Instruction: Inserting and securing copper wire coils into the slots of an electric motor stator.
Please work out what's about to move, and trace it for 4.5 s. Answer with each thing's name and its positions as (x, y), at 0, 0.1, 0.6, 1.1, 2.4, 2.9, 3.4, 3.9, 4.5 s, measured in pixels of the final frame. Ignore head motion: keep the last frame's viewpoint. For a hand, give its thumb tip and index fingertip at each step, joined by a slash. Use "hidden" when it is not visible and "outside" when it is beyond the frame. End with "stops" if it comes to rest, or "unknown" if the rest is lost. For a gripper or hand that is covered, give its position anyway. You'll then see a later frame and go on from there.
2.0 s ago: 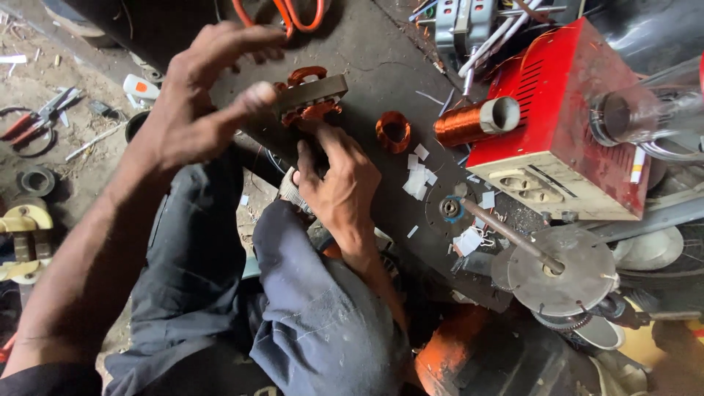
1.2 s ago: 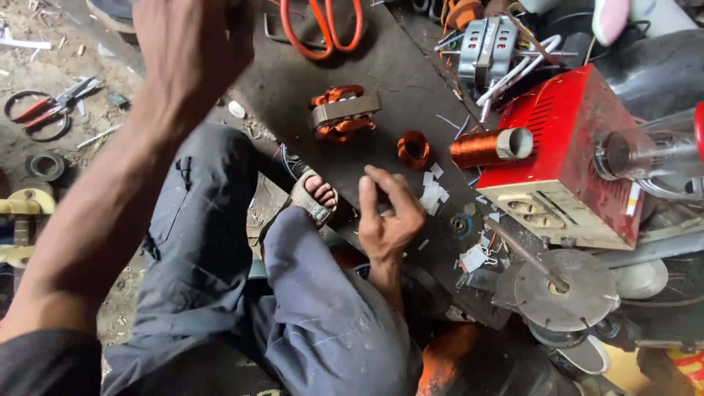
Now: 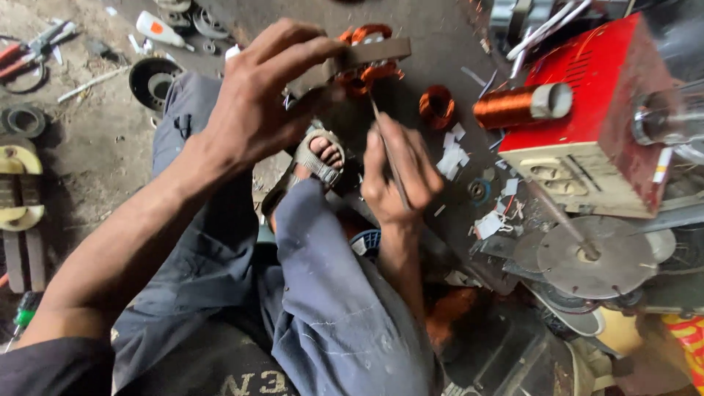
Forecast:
motor stator with copper coils: (368, 55) (373, 55) (369, 55) (371, 65) (362, 69) (362, 70) (364, 68) (360, 70) (361, 75)
thin flat stick tool: (391, 154) (380, 154) (388, 123) (404, 129) (389, 127) (383, 131) (384, 132) (383, 133) (377, 123)
left hand: (332, 91)/(340, 45) (331, 72)/(344, 47) (331, 56)/(330, 32) (376, 56)/(368, 13) (373, 61)/(375, 14) (370, 61)/(379, 25) (378, 61)/(378, 21) (387, 67)/(385, 30) (399, 76)/(400, 46)
right hand: (377, 131)/(381, 118) (366, 120)/(370, 105) (377, 111)/(384, 92) (381, 140)/(387, 102) (360, 143)/(361, 100) (359, 143)/(361, 101) (358, 145)/(362, 102) (356, 144)/(359, 102) (360, 125)/(358, 129)

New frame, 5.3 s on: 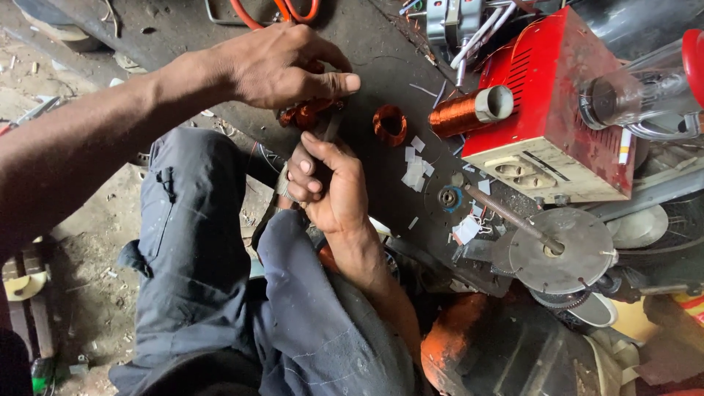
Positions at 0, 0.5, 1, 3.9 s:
thin flat stick tool: (329, 132) (372, 141) (367, 127) (372, 181)
left hand: (349, 85)/(338, 77) (345, 70)/(323, 60) (320, 69)/(315, 45) (283, 70)/(315, 60)
right hand: (312, 140)/(316, 157) (340, 151)/(345, 128) (340, 143)/(338, 147) (348, 162)/(352, 153)

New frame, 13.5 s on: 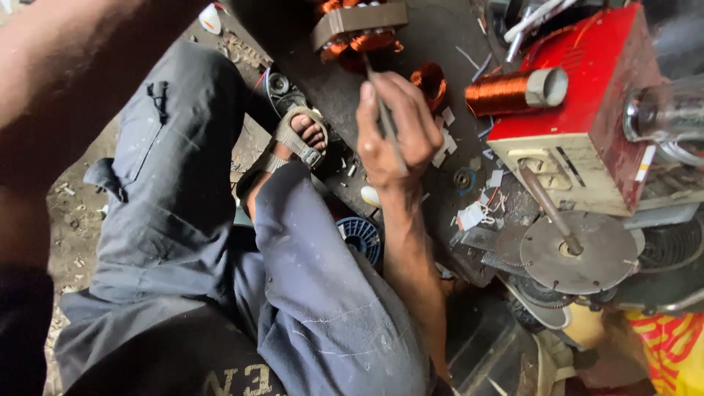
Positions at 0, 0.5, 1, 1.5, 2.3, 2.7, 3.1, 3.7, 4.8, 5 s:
motor stator with copper coils: hidden hidden (362, 38) (354, 44) (357, 46) (341, 39) (341, 39) (334, 38) (354, 39) (359, 44)
thin flat stick tool: (385, 116) (375, 120) (359, 100) (391, 121) (419, 162) (435, 185) (394, 126) (375, 128) (436, 19) (436, 19)
right hand: (372, 86)/(376, 75) (367, 89)/(365, 80) (366, 84)/(361, 78) (364, 85)/(375, 75) (355, 94)/(368, 88) (436, 169)/(406, 142) (376, 103)/(376, 90) (353, 95)/(358, 84) (469, 114)/(473, 77) (426, 180)/(441, 160)

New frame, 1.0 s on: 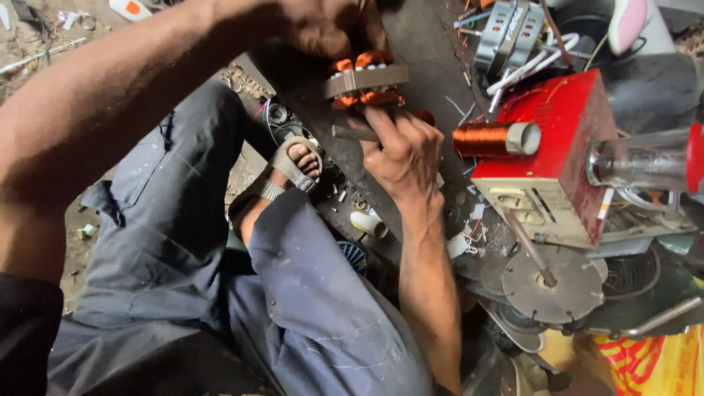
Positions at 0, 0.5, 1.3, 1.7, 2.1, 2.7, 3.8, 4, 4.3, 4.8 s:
motor stator with copper coils: (366, 81) (359, 86) (361, 87) (353, 86) (353, 86) (348, 86) (364, 87) (367, 91) stops
thin flat stick tool: (361, 134) (391, 156) (417, 194) (432, 215) (396, 161) (381, 163) (429, 70) stops
left hand: (347, 64)/(384, 80) (336, 64)/(383, 73) (330, 56)/(393, 58) (284, 85)/(289, 76) (282, 173)/(290, 178) (325, 123)/(346, 102) (324, 115)/(351, 113) (341, 117)/(360, 111) (352, 211)/(365, 204) (364, 225)/(365, 225)
right hand: (367, 120)/(364, 115) (367, 122)/(377, 114) (358, 129)/(370, 124) (432, 201)/(403, 174) (379, 140)/(378, 128) (359, 132)/(364, 123) (459, 152)/(464, 121) (420, 208)/(433, 190) (380, 224)/(411, 204) (376, 235)/(418, 206)

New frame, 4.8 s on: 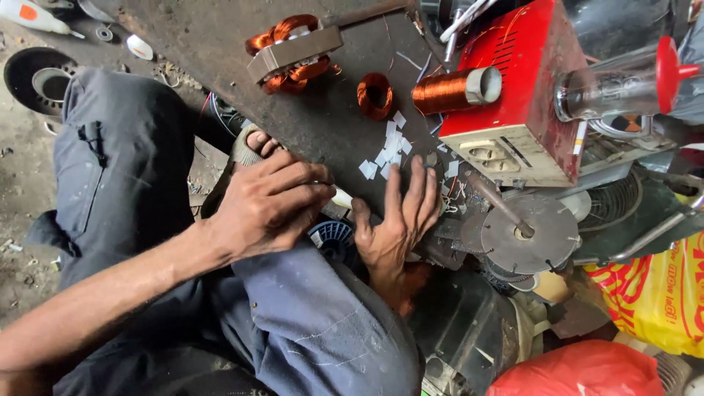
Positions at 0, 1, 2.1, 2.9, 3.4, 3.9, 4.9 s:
motor stator with copper coils: (294, 54) (294, 54) (294, 54) (294, 54) (294, 54) (289, 40) (287, 40)
small white insulation paper piece: hidden (339, 185) (322, 182) (319, 181) (323, 117) hidden hidden
left hand: (324, 193)/(327, 193) (334, 193)/(327, 203) (330, 193)/(324, 181) (317, 188)/(316, 182) (294, 139)/(289, 120) (272, 70)/(294, 50) (271, 66)/(294, 52)
right hand: (347, 201)/(387, 162) (341, 191)/(346, 186) (319, 184)/(323, 183) (317, 179)/(318, 183) (335, 125)/(329, 119) (315, 78)/(312, 76) (313, 84)/(299, 66)

